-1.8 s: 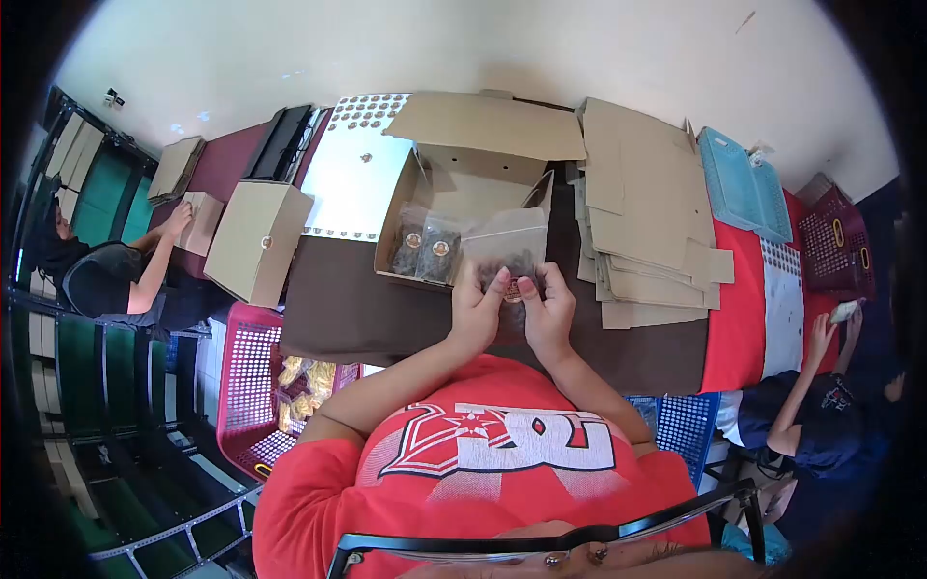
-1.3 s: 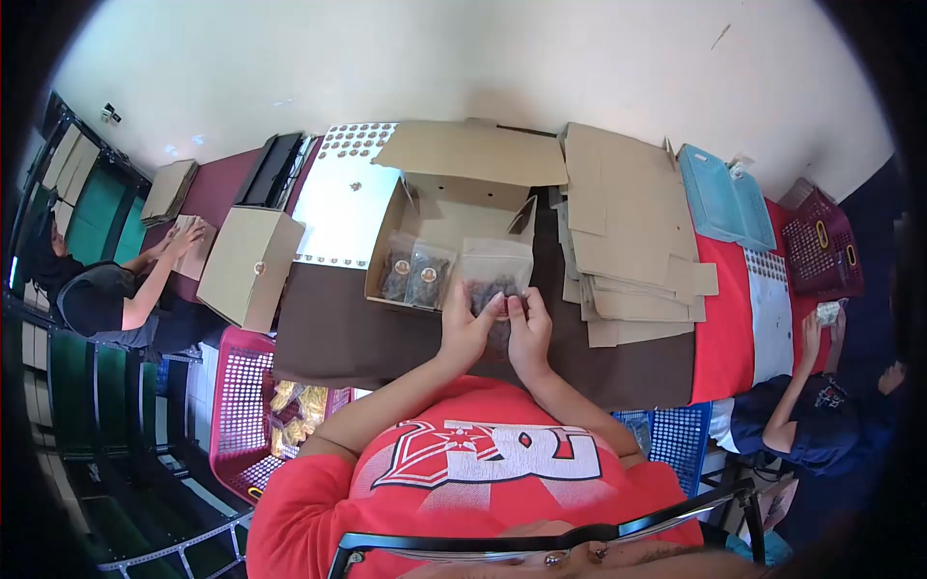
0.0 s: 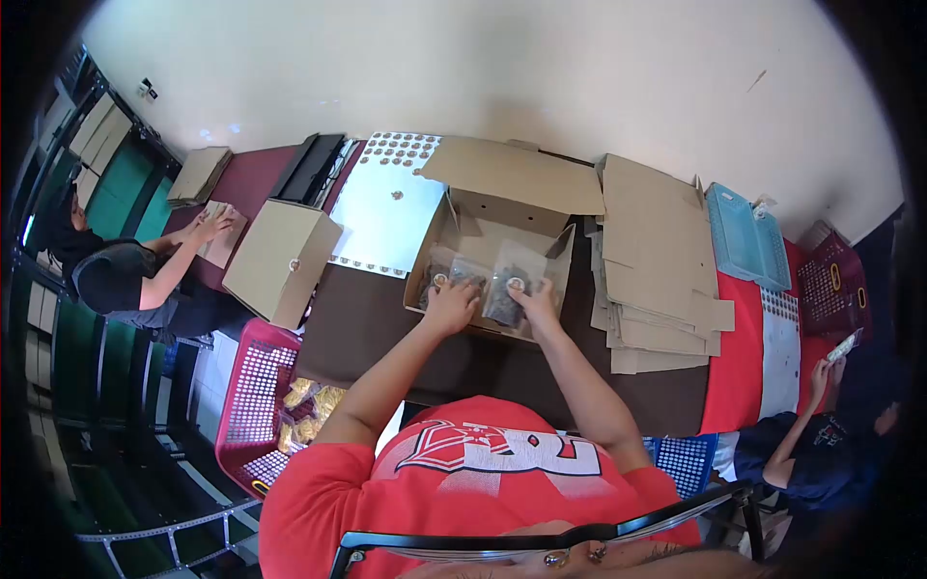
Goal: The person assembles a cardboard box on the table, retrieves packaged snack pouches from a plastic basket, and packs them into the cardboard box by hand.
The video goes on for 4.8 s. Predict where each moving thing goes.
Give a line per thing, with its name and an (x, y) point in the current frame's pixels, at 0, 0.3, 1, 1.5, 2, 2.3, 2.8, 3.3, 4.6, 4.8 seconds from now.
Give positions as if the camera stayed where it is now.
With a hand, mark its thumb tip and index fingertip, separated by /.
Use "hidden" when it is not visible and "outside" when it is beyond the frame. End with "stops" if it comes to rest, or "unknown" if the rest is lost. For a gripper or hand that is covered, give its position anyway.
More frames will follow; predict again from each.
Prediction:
clear zip pouch of dark snacks: (513, 287) (492, 296) (479, 296) stops
clear zip pouch of dark snacks: hidden hidden hidden hidden (642, 465) (642, 465) (644, 464) (658, 474) (698, 425) (647, 393)
left hand: (476, 302)/(472, 288) (466, 303)/(465, 287) (463, 313)/(471, 293) (461, 317)/(468, 297) (580, 432)/(587, 435) (652, 487)/(656, 487) (647, 465)/(660, 461) (667, 473)/(672, 470) (707, 435)/(701, 426) (646, 401)/(638, 391)
right hand: (511, 292)/(534, 277) (487, 296)/(517, 284) (473, 304)/(498, 294) (511, 346)/(526, 339) (613, 492)/(616, 492) (645, 493)/(652, 493) (644, 473)/(657, 471) (652, 489)/(654, 488) (714, 445)/(714, 430) (661, 413)/(663, 396)

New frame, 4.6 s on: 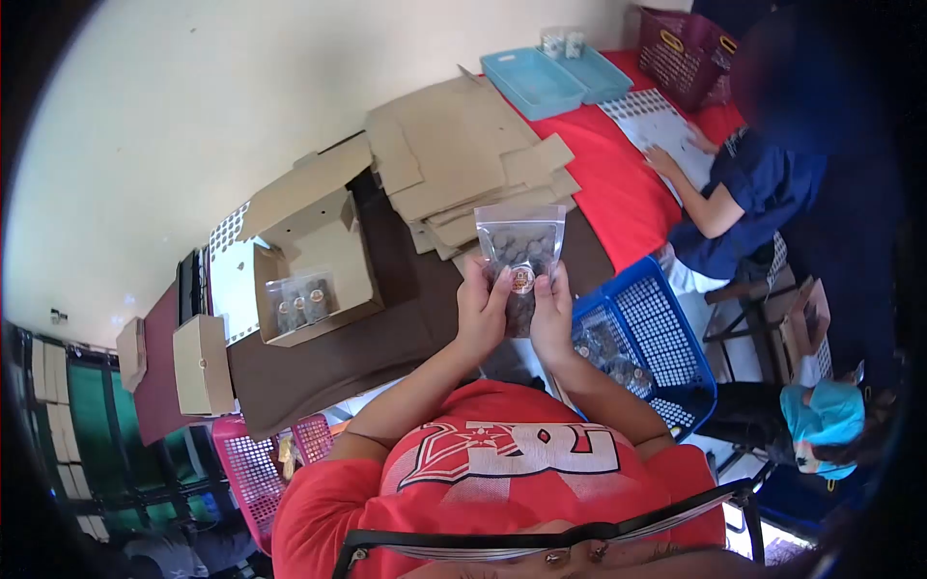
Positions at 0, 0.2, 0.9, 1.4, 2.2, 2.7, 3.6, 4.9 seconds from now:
clear zip pouch of dark snacks: (520, 266) (419, 277) (296, 302) (300, 314) (279, 292) (262, 295) (273, 305) (283, 310)
left hand: (506, 270)/(497, 266) (389, 284)/(382, 281) (269, 306)/(266, 303) (274, 321)/(269, 313) (254, 300)/(252, 295) (233, 292)/(239, 284) (246, 306)/(250, 304) (242, 304)/(253, 289)
right hand: (538, 274)/(533, 259) (419, 285)/(421, 268) (276, 308)/(287, 288) (285, 337)/(295, 309) (265, 291)/(270, 287) (239, 305)/(250, 273) (259, 307)/(264, 294) (264, 323)/(281, 286)

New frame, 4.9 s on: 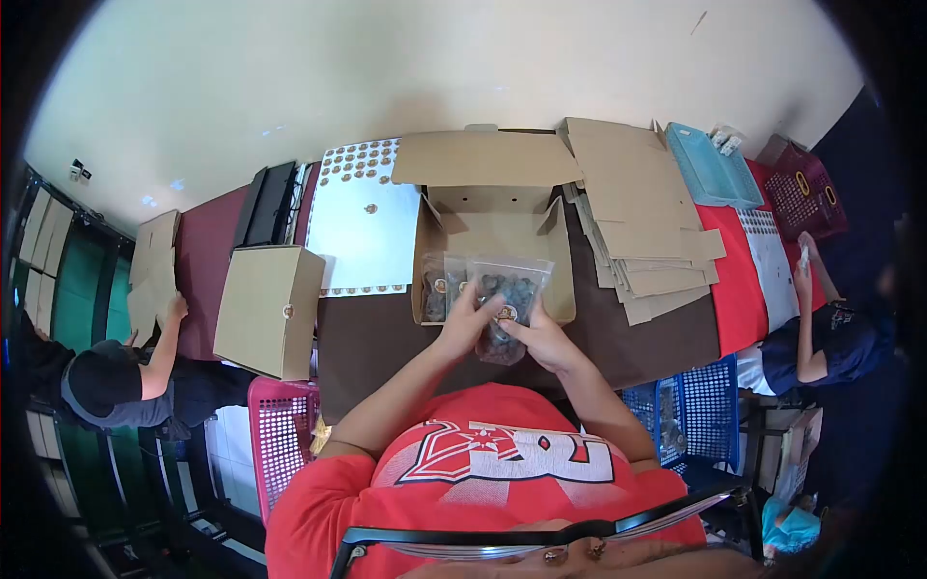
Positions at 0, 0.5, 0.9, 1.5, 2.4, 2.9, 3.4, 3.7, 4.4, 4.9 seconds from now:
clear zip pouch of dark snacks: (507, 307) (510, 319) (504, 331) (506, 339) (519, 312) (502, 331) (498, 293) (490, 303) (501, 331) (498, 319)
left hand: (493, 289)/(499, 273) (498, 292)/(505, 291) (505, 301)/(499, 299) (497, 304)/(500, 303) (520, 321)/(513, 292) (479, 294)/(492, 296) (489, 304)/(476, 273) (486, 306)/(483, 283) (476, 295)/(493, 297) (462, 275)/(484, 274)
right hand: (500, 320)/(518, 279) (509, 317)/(520, 285) (522, 300)/(525, 299) (523, 313)/(525, 311) (513, 316)/(519, 284) (517, 309)/(516, 304) (524, 289)/(516, 270) (496, 309)/(501, 281) (528, 298)/(521, 298) (498, 318)/(503, 296)

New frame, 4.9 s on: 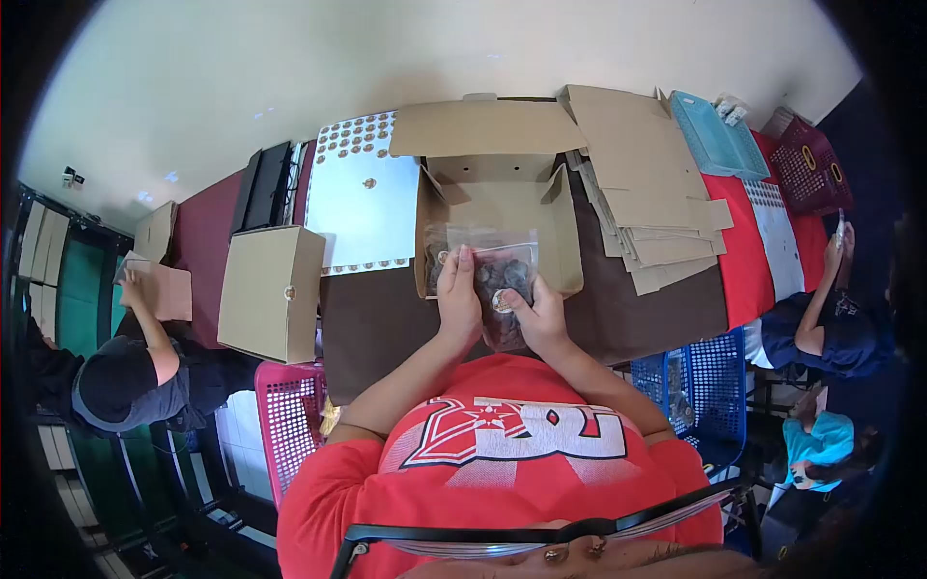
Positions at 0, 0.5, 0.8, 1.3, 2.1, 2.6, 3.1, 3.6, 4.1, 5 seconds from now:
clear zip pouch of dark snacks: (504, 291) (521, 283) (533, 270) (528, 276) (516, 272) (513, 280) (514, 255) stops
left hand: (465, 247)/(488, 244) (484, 249)/(490, 244) (525, 274)/(510, 266) (513, 265)/(511, 266) (505, 255)/(503, 251) (483, 243)/(489, 244) (493, 286)/(489, 273) unknown
right hand: (504, 290)/(509, 267) (533, 275)/(522, 268) (545, 268)/(533, 260) (546, 267)/(535, 252) (511, 288)/(524, 250) (512, 298)/(525, 255) (510, 258)/(518, 239) (515, 270)/(536, 251) (505, 268)/(528, 262) (505, 272)/(528, 258)

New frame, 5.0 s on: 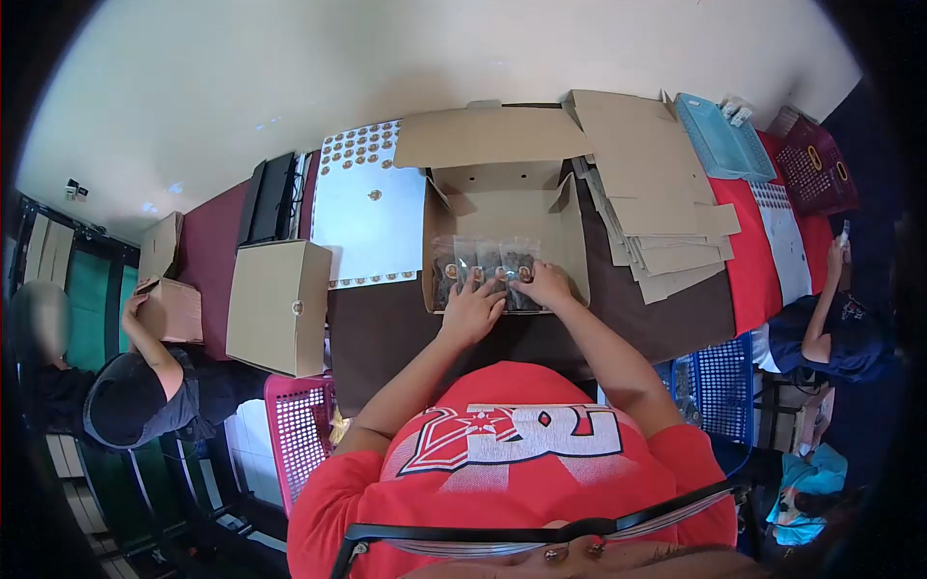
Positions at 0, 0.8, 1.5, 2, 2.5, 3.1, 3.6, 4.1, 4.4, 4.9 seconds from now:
clear zip pouch of dark snacks: (521, 272) (542, 278) (542, 278) (542, 278) (542, 278) (542, 278) (542, 278) (542, 278) hidden hidden
clear zip pouch of dark snacks: hidden hidden (740, 395) (703, 385) (696, 385) (703, 398) (769, 386) (658, 337) (570, 308) (535, 268)
left hand: (503, 303)/(502, 293) (571, 326)/(578, 319) (706, 405)/(710, 403) (675, 369)/(679, 357) (675, 367)/(671, 362) (688, 391)/(680, 391) (747, 372)/(742, 371) (630, 322)/(632, 306) (556, 312)/(544, 290) (532, 279)/(520, 264)
right hand: (513, 285)/(536, 270) (576, 349)/(581, 341) (697, 402)/(699, 395) (689, 389)/(696, 383) (687, 386)/(689, 379) (685, 401)/(692, 393) (757, 394)/(748, 380) (651, 335)/(639, 313) (575, 306)/(570, 282) (546, 276)/(544, 264)

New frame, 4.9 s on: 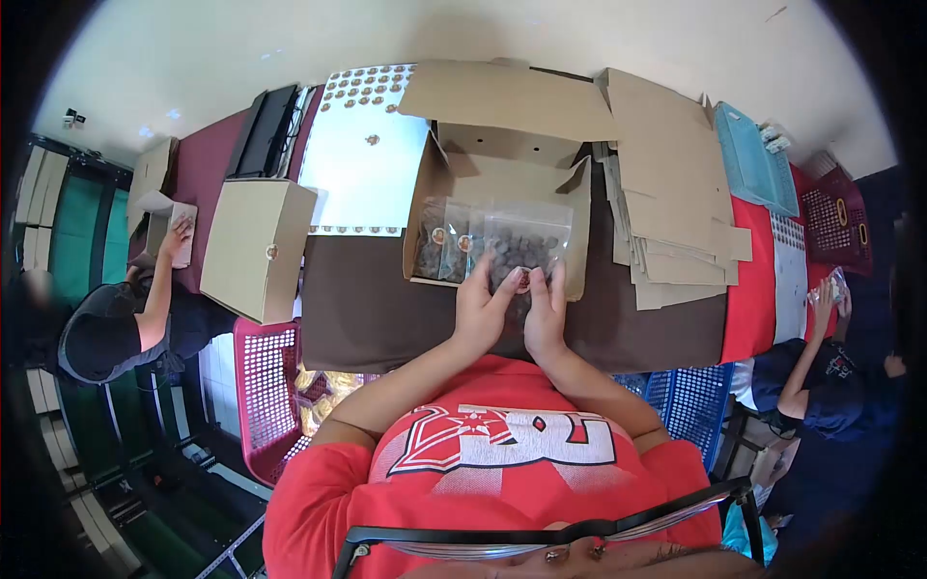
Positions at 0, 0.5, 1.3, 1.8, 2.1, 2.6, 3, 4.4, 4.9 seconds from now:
clear zip pouch of dark snacks: (524, 262) (518, 261) (531, 275) (528, 282) (533, 287) (520, 287) (512, 291) (521, 304) (548, 302)
left hand: (518, 272)/(510, 250) (499, 263)/(503, 268) (514, 277)/(515, 269) (510, 274)/(510, 270) (516, 282)/(520, 272) (519, 283)/(505, 262) (505, 277)/(499, 259) (491, 271)/(479, 245) (528, 302)/(537, 281)
right hand: (536, 269)/(538, 254) (531, 266)/(537, 250) (547, 271)/(539, 256) (521, 292)/(540, 249) (521, 307)/(541, 259) (505, 313)/(535, 261) (504, 308)/(529, 262) (558, 278)/(547, 265) (529, 296)/(558, 271)

